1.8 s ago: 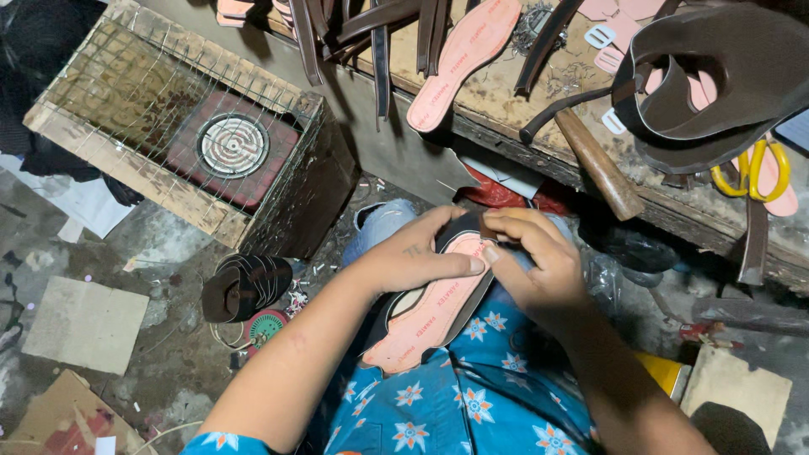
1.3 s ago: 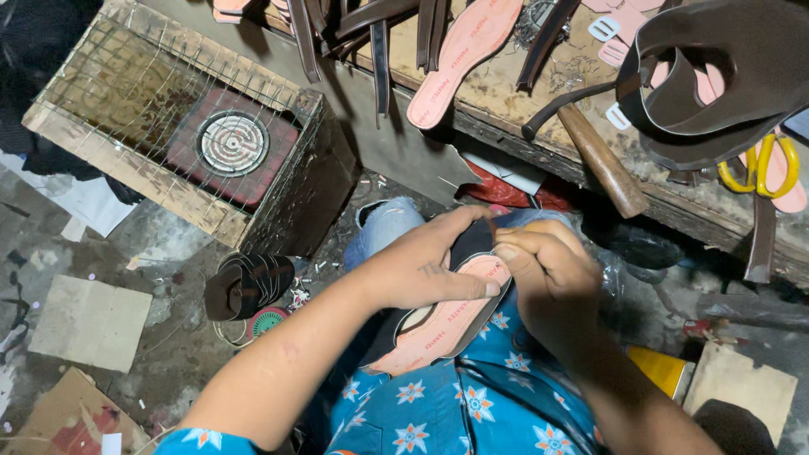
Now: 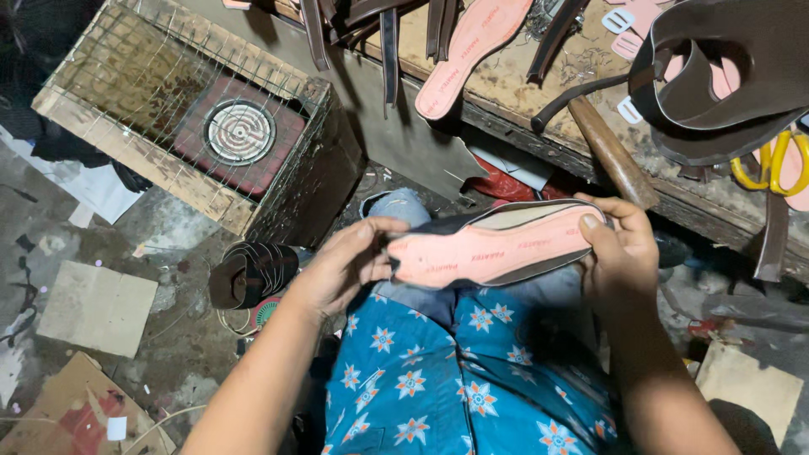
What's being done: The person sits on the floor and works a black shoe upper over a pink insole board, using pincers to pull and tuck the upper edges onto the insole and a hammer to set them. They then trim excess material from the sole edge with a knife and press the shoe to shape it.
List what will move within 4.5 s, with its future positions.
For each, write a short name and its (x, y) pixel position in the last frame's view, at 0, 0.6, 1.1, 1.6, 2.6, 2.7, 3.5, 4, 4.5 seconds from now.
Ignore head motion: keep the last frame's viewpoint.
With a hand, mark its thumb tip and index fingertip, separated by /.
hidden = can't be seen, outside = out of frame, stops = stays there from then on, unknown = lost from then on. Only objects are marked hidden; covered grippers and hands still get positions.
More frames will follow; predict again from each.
black shoe upper on last with pink insole: (490, 246) (514, 234) (468, 212) (380, 208) (443, 210) (411, 190) (160, 250) (207, 148) (215, 146)
metal pincers: hidden (549, 342) (549, 342) (550, 324) (570, 219) (608, 233) (564, 245) (567, 249) (571, 251)
left hand: (372, 225)/(405, 226) (514, 232)/(508, 179) (458, 202)/(431, 149) (397, 231)/(372, 165) (392, 259)/(389, 240) (371, 245)/(372, 231) (152, 265)/(132, 277) (205, 188)/(186, 182) (177, 180)/(191, 179)
right hand: (583, 231)/(590, 211) (553, 244)/(567, 219) (549, 327)/(568, 300) (508, 336)/(515, 308) (515, 231)/(535, 219) (533, 233)/(548, 219) (558, 254)/(564, 240) (568, 261)/(583, 248) (573, 261)/(585, 254)

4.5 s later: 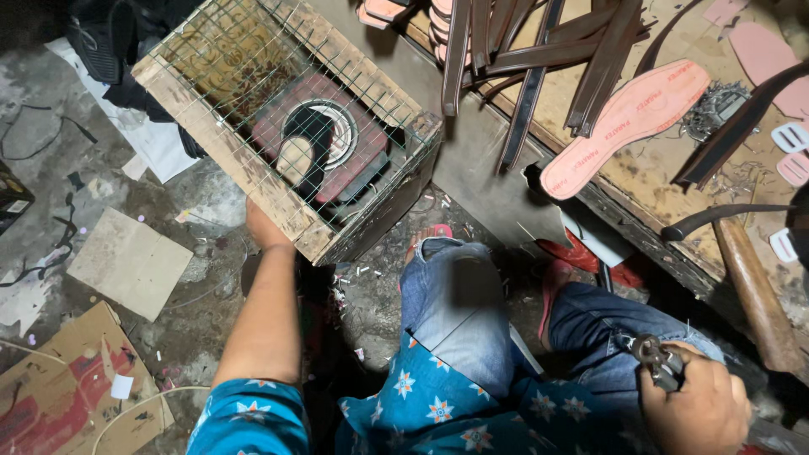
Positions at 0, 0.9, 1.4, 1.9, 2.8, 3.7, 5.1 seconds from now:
black shoe upper on last with pink insole: (302, 149) (308, 154) (299, 151) (292, 154) (438, 320) (493, 373) (474, 330)
metal pincers: (659, 361) (656, 360) (654, 358) (651, 356) (570, 322) (552, 421) (507, 308)
left hand: (258, 178)/(269, 176) (265, 181)/(274, 180) (251, 183)/(268, 175) (278, 194)/(265, 189) (390, 310)/(411, 309) (489, 378)/(504, 333) (464, 308)/(467, 265)
right hand: (651, 368)/(671, 366) (648, 367)/(670, 366) (649, 368)/(669, 363) (647, 365)/(669, 362) (533, 326)/(544, 298) (529, 436)/(495, 377) (501, 310)/(525, 293)

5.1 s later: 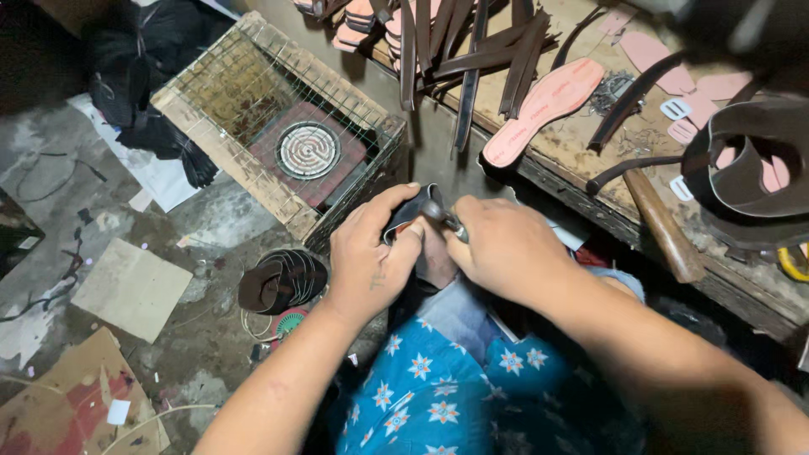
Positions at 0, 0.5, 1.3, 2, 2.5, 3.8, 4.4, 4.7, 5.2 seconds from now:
black shoe upper on last with pink insole: (423, 240) (509, 271) (536, 284) (560, 283) (551, 283) (570, 295) (566, 305) (552, 297) (552, 296)
metal pincers: (449, 225) (546, 287) (559, 296) (577, 287) (565, 287) (581, 313) (562, 338) (566, 320) (562, 324)
left hand: (415, 225)/(413, 188) (511, 274)/(518, 241) (530, 293)/(543, 256) (560, 292)/(564, 258) (550, 296)/(556, 255) (564, 308)/(574, 275) (559, 309)/(566, 277) (553, 305)/(555, 279) (549, 308)/(553, 278)
right hand: (452, 240)/(469, 227) (542, 313)/(542, 307) (549, 306)/(563, 286) (608, 309)/(604, 279) (566, 310)/(584, 288) (584, 338)/(596, 325) (547, 375)/(558, 346) (569, 353)/(572, 325) (560, 341)/(572, 324)

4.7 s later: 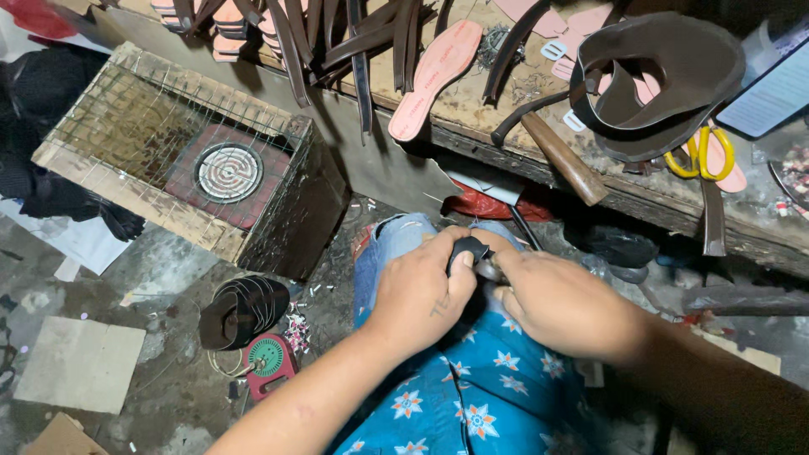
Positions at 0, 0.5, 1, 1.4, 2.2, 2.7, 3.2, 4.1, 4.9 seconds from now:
black shoe upper on last with pink insole: (466, 252) (468, 251) (474, 261) (468, 260) (455, 257) (465, 258) (463, 260) (456, 252) (448, 254)
metal pincers: (492, 270) (491, 275) (486, 300) (488, 285) (459, 291) (484, 286) (458, 296) (462, 282) (452, 311)
left hand: (468, 258)/(468, 234) (466, 263)/(466, 234) (466, 271)/(465, 243) (465, 274)/(458, 246) (443, 258)/(440, 242) (459, 277)/(445, 248) (446, 261)/(451, 242) (445, 264)/(441, 238) (433, 275)/(422, 253)
right hand: (500, 300)/(499, 273) (491, 292)/(500, 273) (477, 337)/(478, 321) (504, 307)/(498, 279) (461, 325)/(466, 311) (480, 312)/(491, 294) (456, 327)/(465, 300) (466, 288)/(478, 276) (448, 325)/(430, 312)

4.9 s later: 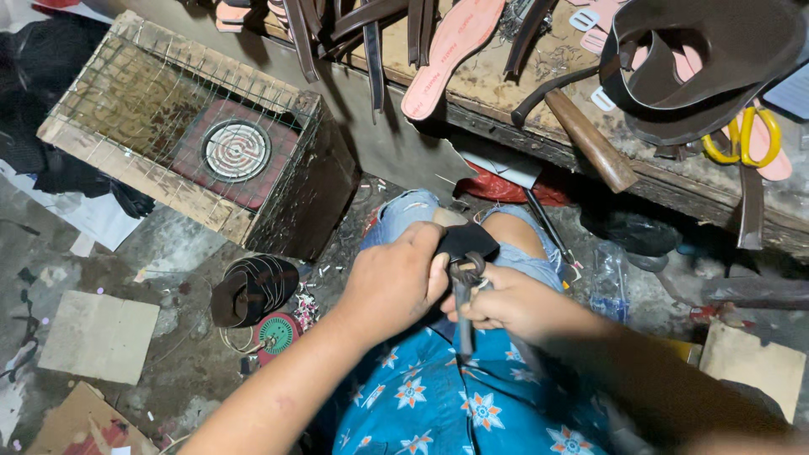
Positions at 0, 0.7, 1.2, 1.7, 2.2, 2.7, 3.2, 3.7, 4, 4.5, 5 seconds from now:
black shoe upper on last with pink insole: (463, 241) (451, 239) (447, 241) (446, 242) (446, 241) (441, 241) (439, 243) (438, 242) (439, 243) (435, 245) (438, 261)
metal pincers: (464, 300) (449, 274) (443, 277) (445, 277) (451, 286) (449, 297) (452, 315) (445, 309) (515, 335) stops
wooden-handled hammer: (584, 133) (584, 133) (584, 133) (584, 133) (584, 133) (584, 133) (584, 133) (584, 133) (584, 133) (574, 125) (503, 234)
left hand: (446, 264)/(434, 240) (430, 253)/(430, 230) (426, 258)/(426, 234) (426, 260)/(421, 239) (424, 262)/(412, 244) (420, 249)/(402, 244) (422, 252)/(405, 246) (425, 252)/(386, 252) (421, 265)/(393, 239) (404, 262)/(401, 237) (401, 246)/(403, 232)
right hand: (459, 315)/(441, 299) (447, 309)/(446, 295) (440, 299)/(451, 286) (432, 303)/(442, 300) (427, 304)/(437, 305) (429, 293)/(420, 281) (427, 288)/(428, 300) (465, 327)/(464, 306) (519, 327)/(518, 295) (572, 170)/(593, 128) (506, 275)/(515, 255)

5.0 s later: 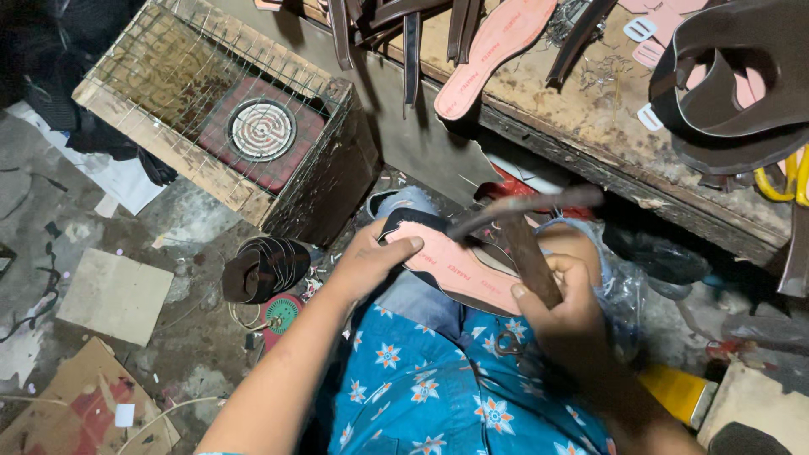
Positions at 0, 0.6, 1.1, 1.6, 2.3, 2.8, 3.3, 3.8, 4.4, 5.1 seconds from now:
black shoe upper on last with pink insole: (455, 265) (441, 258) (439, 258) (453, 255) (436, 250) (401, 237) (450, 231) (514, 225) (495, 245) (495, 243)
metal pincers: (528, 350) (528, 350) (528, 350) (528, 350) (528, 350) (528, 350) (528, 350) (530, 359) (569, 379) (623, 278)
wooden-handled hammer: (526, 246) (468, 248) (463, 241) (544, 259) (596, 157) (620, 110) (628, 123) stops
left hand: (419, 246)/(422, 231) (434, 256)/(434, 225) (435, 253)/(434, 222) (432, 247)/(430, 223) (406, 222)/(398, 192) (385, 205)/(392, 172) (449, 246)/(447, 202) (552, 237)/(559, 198) (558, 258)/(568, 217) (581, 249)/(577, 223)
right hand: (524, 288)/(535, 269) (480, 292)/(500, 271) (472, 281)/(483, 256) (493, 280)/(508, 251) (582, 200)/(610, 176) (583, 165)/(616, 123) (484, 221)/(485, 185) (538, 377)/(544, 356) (579, 370)/(578, 358) (608, 300)/(601, 266)

